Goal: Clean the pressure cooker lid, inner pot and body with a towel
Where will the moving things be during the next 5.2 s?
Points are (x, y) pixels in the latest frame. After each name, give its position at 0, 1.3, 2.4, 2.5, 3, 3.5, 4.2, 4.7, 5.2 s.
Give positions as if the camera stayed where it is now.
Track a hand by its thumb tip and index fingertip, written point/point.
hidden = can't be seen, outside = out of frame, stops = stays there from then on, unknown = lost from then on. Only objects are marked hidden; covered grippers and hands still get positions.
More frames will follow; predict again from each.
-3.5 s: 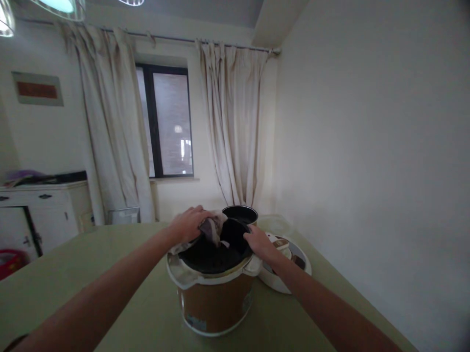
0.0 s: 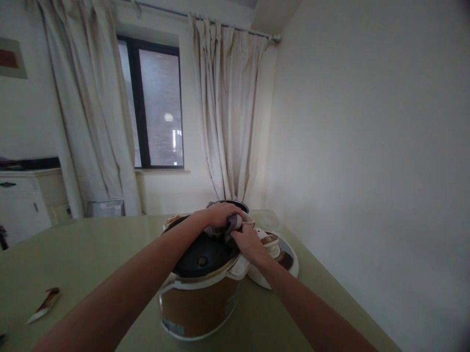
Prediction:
white and grey patterned towel: (229, 225) (199, 267) (143, 301) (145, 303) (145, 302) (130, 333) stops
orange inner pot with black lining: (234, 205) (234, 205) (228, 209) (228, 208) (226, 180) (195, 225) (196, 234) stops
left hand: (226, 222)/(240, 217) (235, 239)/(227, 249) (146, 279)/(142, 274) (146, 278)/(143, 273) (143, 276)/(129, 265) (124, 261)/(115, 236) (194, 257)/(187, 263) (201, 254)/(186, 264) (231, 246)/(220, 254)
right hand: (232, 232)/(234, 231) (233, 229)/(231, 215) (229, 222)/(233, 220) (229, 221)/(233, 221) (234, 190)/(248, 192) (210, 233)/(228, 226) (208, 255)/(220, 235) (255, 237)/(266, 231) (257, 243)/(266, 235)

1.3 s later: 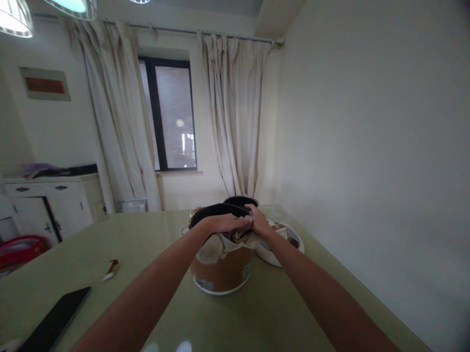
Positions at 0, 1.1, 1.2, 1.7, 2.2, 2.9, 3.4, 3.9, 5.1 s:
white and grey patterned towel: (220, 243) (177, 272) (179, 273) (180, 271) (179, 281) stops
orange inner pot with black lining: (241, 202) (240, 204) (240, 203) (239, 177) (217, 210) (218, 218) stops
left hand: (248, 222)/(242, 230) (179, 255)/(174, 253) (179, 255)/(175, 253) (178, 252)/(165, 246) (170, 234)/(162, 218) (218, 235)/(212, 240) (223, 232)/(211, 241) (245, 227)/(236, 235) (232, 238)/(221, 244)
right hand: (245, 217)/(243, 206) (241, 214)/(244, 213) (241, 213)/(244, 214) (245, 184)/(257, 186) (229, 216)/(242, 212) (228, 234)/(235, 221) (264, 225)/(274, 221) (267, 231)/(274, 225) (246, 206)/(245, 200)

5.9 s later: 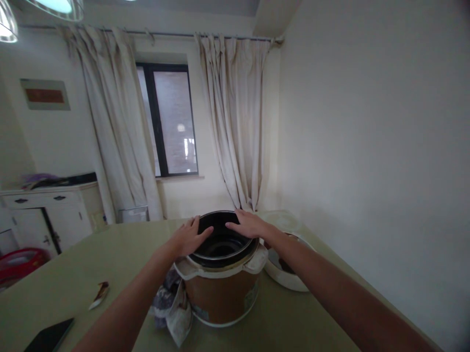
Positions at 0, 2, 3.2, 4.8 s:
brown and white pressure cooker body: (222, 284) (232, 283) (234, 287) (228, 292)
orange inner pot with black lining: (220, 240) (230, 237) (230, 237) hidden
white and maroon cooker lid: (289, 264) (306, 222) (278, 203) (226, 233)
right hand: (225, 223)/(231, 214) (296, 202)/(305, 202) (266, 184)/(276, 182) (212, 217)/(224, 205)

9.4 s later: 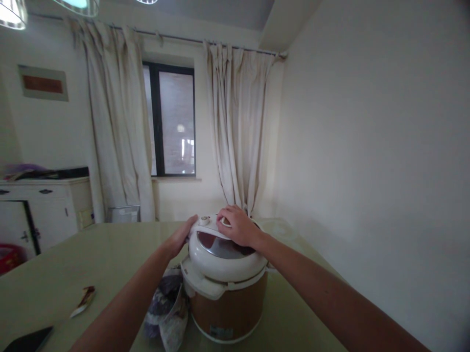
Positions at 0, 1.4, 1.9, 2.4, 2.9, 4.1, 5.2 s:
left hand: (202, 217)/(206, 225) (185, 218)/(199, 223) (198, 218)/(207, 223) (190, 226)/(200, 230) (189, 228)/(197, 226) (199, 219)/(204, 222) (194, 216)/(205, 226)
right hand: (216, 224)/(217, 223) (214, 225)/(216, 218) (215, 224)/(220, 222) (216, 223)/(222, 214) (222, 221)/(226, 215) stops

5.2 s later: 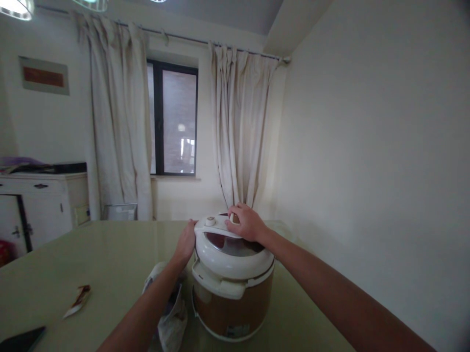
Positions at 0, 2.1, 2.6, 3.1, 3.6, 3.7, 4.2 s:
white and maroon cooker lid: (233, 243) (232, 245) (238, 234) (241, 219) (243, 227) (244, 228) (235, 239)
right hand: (224, 222)/(228, 218) (224, 222)/(227, 219) (232, 212)/(232, 210) (239, 198)/(231, 177) (238, 200)/(235, 195) (239, 198)/(241, 202) (226, 210)/(231, 209)

